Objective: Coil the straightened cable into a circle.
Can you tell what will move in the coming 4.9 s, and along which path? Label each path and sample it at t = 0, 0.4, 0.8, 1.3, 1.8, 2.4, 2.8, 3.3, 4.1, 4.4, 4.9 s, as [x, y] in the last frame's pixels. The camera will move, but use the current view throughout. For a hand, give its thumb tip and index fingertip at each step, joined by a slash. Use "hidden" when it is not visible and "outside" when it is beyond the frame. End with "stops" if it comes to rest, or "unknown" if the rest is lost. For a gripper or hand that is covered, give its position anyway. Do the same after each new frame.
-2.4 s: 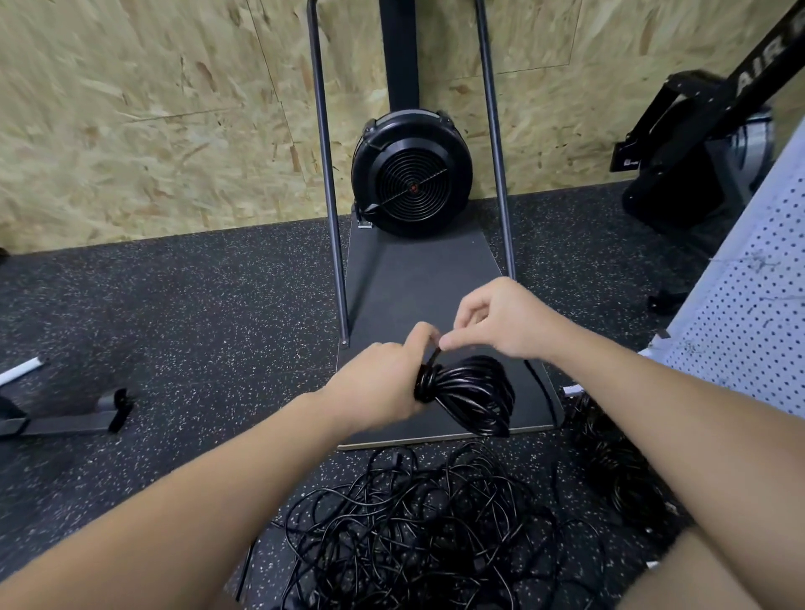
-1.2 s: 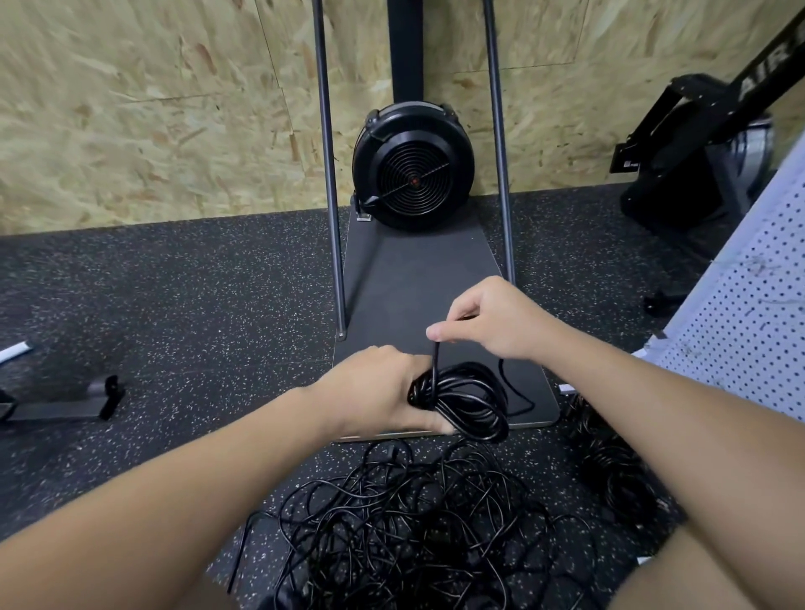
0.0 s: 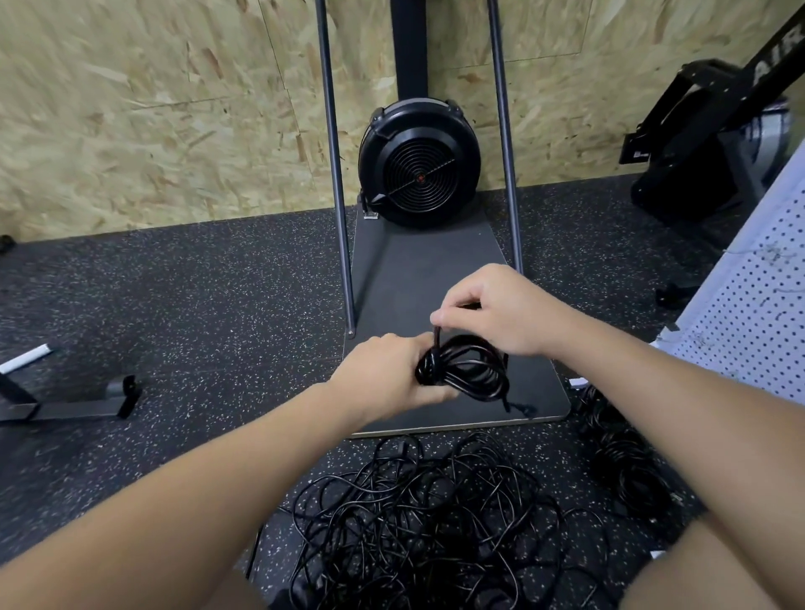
coiled black cable: [450, 367] [450, 356] [404, 300] [455, 369] [445, 348] [411, 327] [468, 343] [420, 300] [425, 344] [424, 348] [397, 340]
left hand: [456, 390]/[437, 354] [452, 381]/[423, 362] [410, 328]/[392, 317] [457, 396]/[444, 347] [450, 375]/[441, 327] [418, 351]/[392, 333] [477, 378]/[458, 349] [439, 320]/[417, 307] [425, 278]/[435, 305] [418, 283]/[420, 306] [379, 276]/[381, 306]
right hand: [435, 317]/[451, 337] [470, 326]/[472, 327] [460, 352]/[474, 368] [439, 315]/[452, 328] [473, 336]/[484, 355] [438, 341]/[462, 356] [473, 306]/[484, 316] [452, 319]/[443, 314] [442, 289]/[437, 312] [436, 294]/[432, 317] [425, 356]/[407, 323]

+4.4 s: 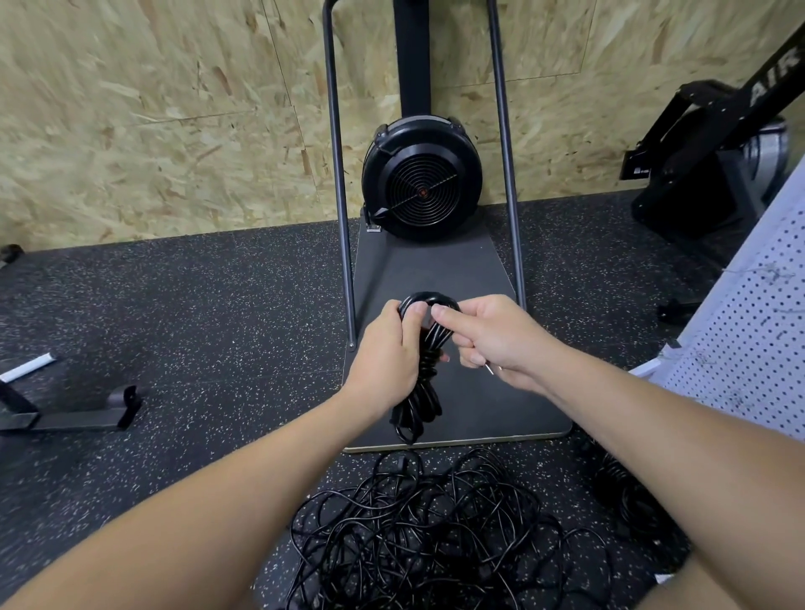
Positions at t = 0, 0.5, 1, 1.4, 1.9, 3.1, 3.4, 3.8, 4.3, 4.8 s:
coiled black cable: [424, 365] [396, 357] [414, 360] [422, 349] [441, 358] [436, 355] [432, 357] [445, 357] [447, 360] [450, 376]
left hand: [418, 301]/[420, 323] [380, 292]/[381, 322] [404, 292]/[414, 325] [409, 286]/[418, 320] [429, 308]/[445, 307] [428, 303]/[451, 320] [422, 294]/[456, 315] [455, 300]/[477, 328] [468, 335]/[461, 327] [484, 354]/[474, 351]
right hand: [436, 311]/[431, 333] [425, 373]/[407, 340] [428, 314]/[434, 330] [437, 314]/[444, 326] [453, 324]/[456, 335] [440, 325]/[429, 278] [434, 321]/[415, 286] [442, 288]/[444, 297] [449, 298]/[441, 289] [447, 312]/[439, 312]

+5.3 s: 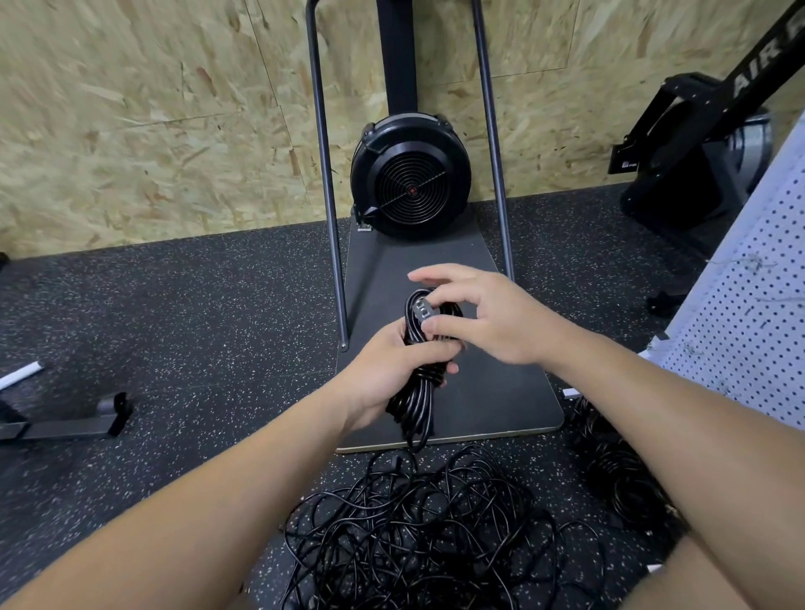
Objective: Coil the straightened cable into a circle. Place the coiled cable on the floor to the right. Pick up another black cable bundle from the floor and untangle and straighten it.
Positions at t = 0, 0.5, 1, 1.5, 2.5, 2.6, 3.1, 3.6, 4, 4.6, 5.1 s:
coiled black cable: [424, 366] [431, 367] [463, 345] [516, 326] [531, 386] [532, 383] [538, 407] [538, 407] [538, 407] hidden hidden
loose black cable: hidden hidden hidden hidden hidden hidden [429, 475] [422, 479] [401, 366] [448, 371] [407, 345]
left hand: [456, 347]/[456, 334] [464, 347]/[458, 319] [491, 352]/[472, 343] [531, 350]/[514, 323] [522, 415]/[525, 396] [517, 414]/[515, 392] [418, 492]/[423, 487] [415, 500]/[416, 490] [401, 369]/[394, 381] [460, 424]/[460, 425] [418, 322]/[421, 330]
right hand: [426, 323]/[421, 320] [429, 254]/[421, 292] [458, 255]/[455, 280] [497, 256]/[510, 289] [536, 414]/[537, 392] [534, 411]/[535, 393] [447, 490]/[437, 473] [435, 477]/[434, 479] [426, 347]/[428, 353] [442, 277]/[443, 269] [446, 380]/[434, 372]

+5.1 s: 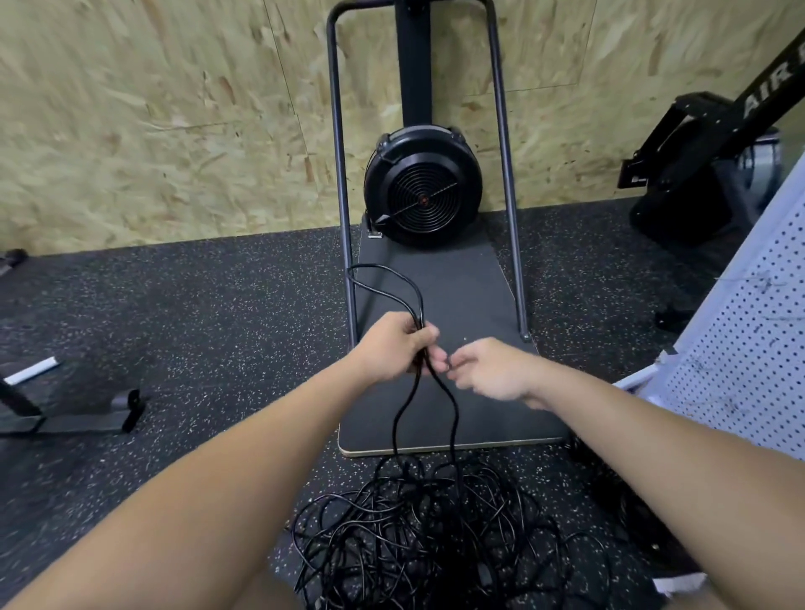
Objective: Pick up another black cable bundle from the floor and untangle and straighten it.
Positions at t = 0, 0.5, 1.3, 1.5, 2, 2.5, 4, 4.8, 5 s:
loose black cable: [421, 352] [425, 348] [468, 360] [451, 360] [446, 350] [479, 355] [455, 348] [421, 357] [425, 357]
left hand: [433, 330]/[435, 338] [428, 302]/[433, 313] [475, 402]/[477, 409] [451, 354]/[455, 362] [430, 302]/[436, 314] [469, 400]/[485, 380] [439, 392]/[461, 373] [426, 314]/[429, 321] [429, 305]/[431, 313]
right hand: [458, 388]/[447, 380] [423, 368]/[412, 375] [473, 269]/[460, 288] [467, 321]/[466, 316] [452, 399]/[451, 393] [479, 326]/[474, 321] [465, 292]/[456, 300] [413, 394]/[417, 382] [415, 383]/[416, 380]

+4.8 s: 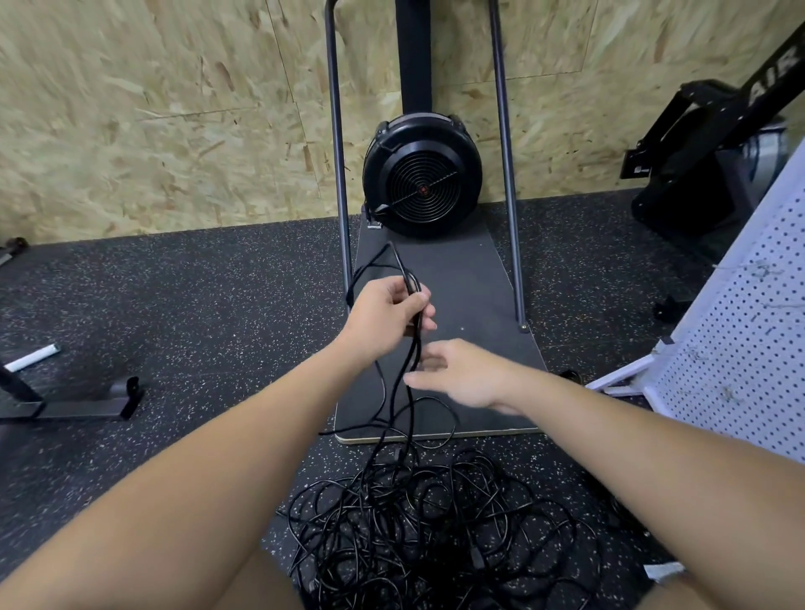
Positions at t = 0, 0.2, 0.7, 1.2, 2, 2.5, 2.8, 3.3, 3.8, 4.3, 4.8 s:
loose black cable: [414, 342] [418, 341] [450, 337] [437, 343] [436, 333] [470, 332] [477, 332] [460, 332] [440, 332] [469, 341] [443, 346]
left hand: [419, 299]/[422, 306] [422, 289]/[424, 297] [449, 342]/[461, 338] [437, 334]/[444, 340] [411, 280]/[414, 286] [478, 409]/[488, 363] [486, 401]/[497, 373] [470, 355]/[478, 360] [406, 281]/[419, 278] [438, 376]/[467, 347] [441, 307]/[445, 314]
right hand: [405, 378]/[410, 367] [407, 367]/[408, 364] [457, 273]/[454, 289] [468, 291]/[462, 275] [441, 348]/[430, 349] [477, 265]/[463, 262] [476, 261]/[464, 254] [462, 269]/[458, 296] [433, 365]/[431, 369] [477, 279]/[470, 278] [474, 320]/[456, 307]

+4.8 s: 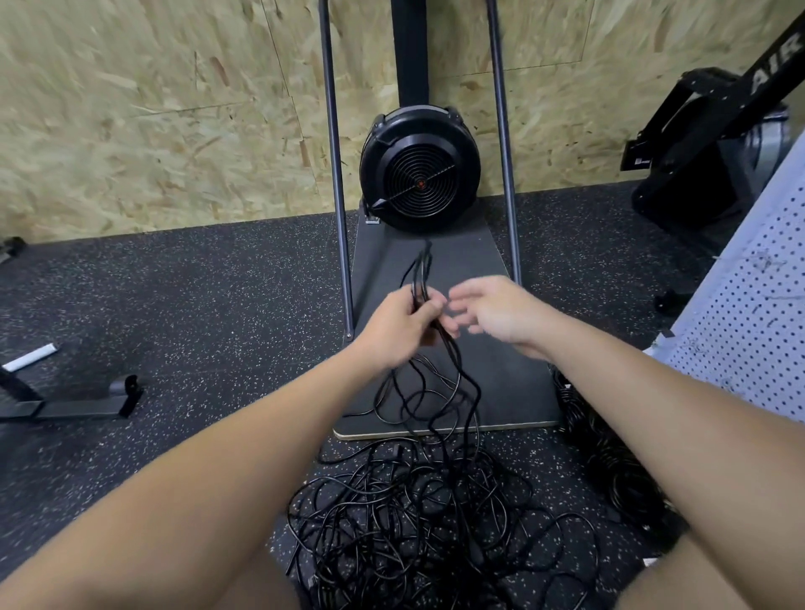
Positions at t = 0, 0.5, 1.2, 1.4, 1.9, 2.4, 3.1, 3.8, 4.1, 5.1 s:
loose black cable: [439, 342] [451, 339] [445, 339] [442, 327] [421, 332] [416, 321] [445, 305] [422, 326] [398, 314] [420, 335]
left hand: [437, 302]/[441, 309] [418, 262]/[423, 279] [443, 306]/[449, 318] [418, 288]/[427, 301] [410, 311]/[413, 324] [407, 295]/[414, 308] [412, 263]/[422, 284] [413, 249]/[422, 272] [373, 240]/[384, 257] [406, 272]/[407, 289]
right hand: [470, 315]/[453, 302] [445, 317]/[443, 329] [444, 299]/[445, 310] [476, 263]/[470, 277] [443, 306]/[424, 293] [443, 254]/[432, 262] [445, 226]/[443, 251] [429, 313]/[414, 311] [409, 320]/[417, 337] [435, 342]/[449, 338]

